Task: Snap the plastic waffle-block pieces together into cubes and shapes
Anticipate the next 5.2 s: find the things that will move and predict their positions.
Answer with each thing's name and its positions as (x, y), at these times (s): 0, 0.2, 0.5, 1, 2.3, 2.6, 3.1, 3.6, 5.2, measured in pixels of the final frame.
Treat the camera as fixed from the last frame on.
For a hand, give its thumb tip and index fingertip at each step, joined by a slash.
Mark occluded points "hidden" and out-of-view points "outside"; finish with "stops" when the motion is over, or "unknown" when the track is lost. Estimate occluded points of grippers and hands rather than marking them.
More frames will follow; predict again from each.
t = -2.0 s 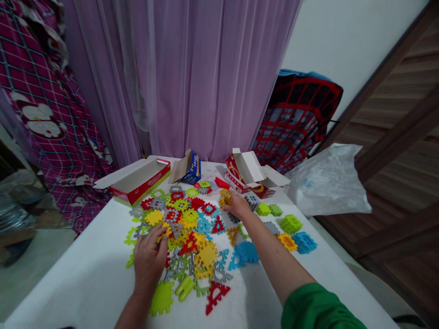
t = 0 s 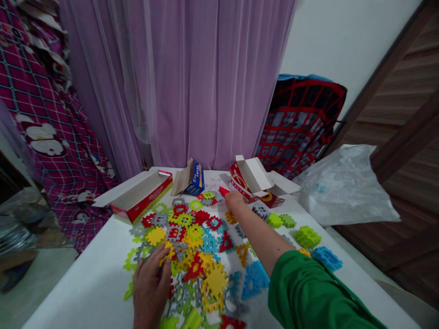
yellow square waffle piece: hidden hidden (216, 208) (227, 233) (233, 214) stops

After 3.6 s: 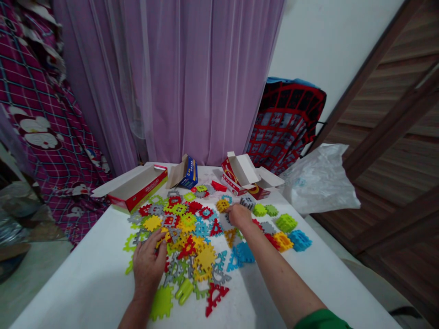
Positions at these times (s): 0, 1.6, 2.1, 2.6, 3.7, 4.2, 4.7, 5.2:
left hand: (162, 241)/(165, 236) (162, 241)/(165, 236) (162, 242)/(165, 237) (162, 242)/(165, 237) (162, 241)/(165, 236) (162, 242)/(165, 236) (163, 240)/(166, 235) (174, 247)/(181, 239)

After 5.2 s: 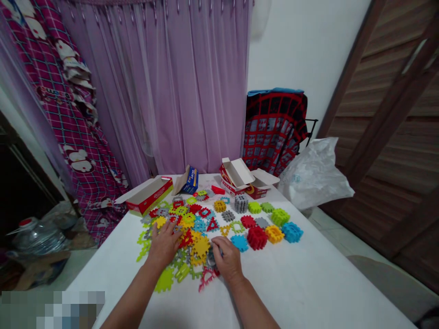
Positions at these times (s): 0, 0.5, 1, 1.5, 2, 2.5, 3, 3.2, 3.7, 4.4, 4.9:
yellow square waffle piece: hidden hidden (201, 235) (206, 237) (201, 235) (213, 201) stops
yellow square waffle piece: hidden hidden hidden hidden (198, 241) (175, 228) (174, 228) (175, 228) (173, 227) (174, 225) (189, 228)
left hand: (176, 240)/(182, 234) (180, 228)/(183, 228) (197, 232)/(194, 235) (202, 238)/(198, 234) (200, 241)/(197, 245) (170, 235)/(171, 235) (171, 234)/(172, 235) (171, 234)/(172, 235) (170, 234)/(170, 235) (172, 232)/(173, 236) (175, 232)/(178, 230)
right hand: (216, 244)/(210, 243) (219, 242)/(211, 240) (217, 237)/(213, 230) (214, 236)/(209, 233) (210, 230)/(204, 231) (220, 204)/(213, 203) (216, 207)/(214, 208) (217, 206)/(213, 207) (227, 204)/(222, 192) (188, 218)/(187, 217) (191, 219)/(188, 221)

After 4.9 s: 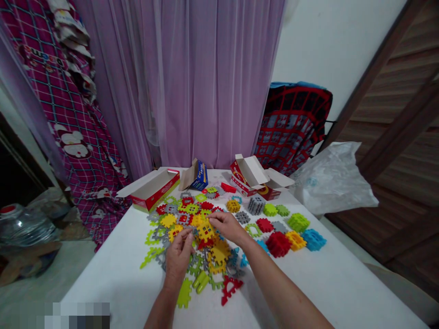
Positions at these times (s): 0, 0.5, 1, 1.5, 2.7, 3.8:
yellow square waffle piece: (205, 229) (201, 236) (206, 236) (237, 198) (232, 203) (233, 203)
right hand: (208, 220)/(204, 221) (205, 239)/(197, 222) (213, 245)/(203, 224) (239, 206)/(234, 193) (239, 211)/(232, 201) (240, 204)/(233, 197)

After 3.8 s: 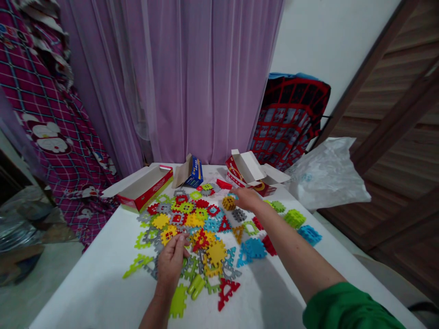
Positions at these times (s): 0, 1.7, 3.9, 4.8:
left hand: (182, 237)/(187, 236) (201, 205)/(204, 203) unknown
right hand: (237, 202)/(229, 194) (313, 217)/(301, 209) (314, 207)/(302, 204) (217, 259)/(212, 249)

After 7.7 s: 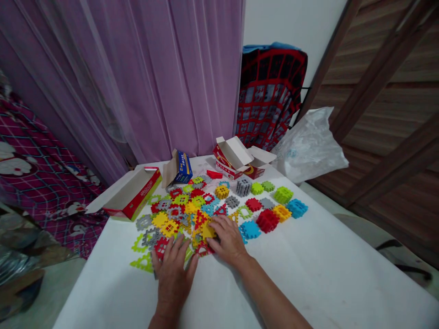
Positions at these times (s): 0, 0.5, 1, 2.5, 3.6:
left hand: (190, 253)/(190, 241) (190, 252)/(192, 241) (186, 250)/(188, 246) (184, 250)/(185, 239) (206, 225)/(206, 222)
right hand: (211, 238)/(208, 226) (217, 233)/(212, 229) (216, 218)/(213, 217) (230, 212)/(225, 209) (237, 240)/(231, 240)

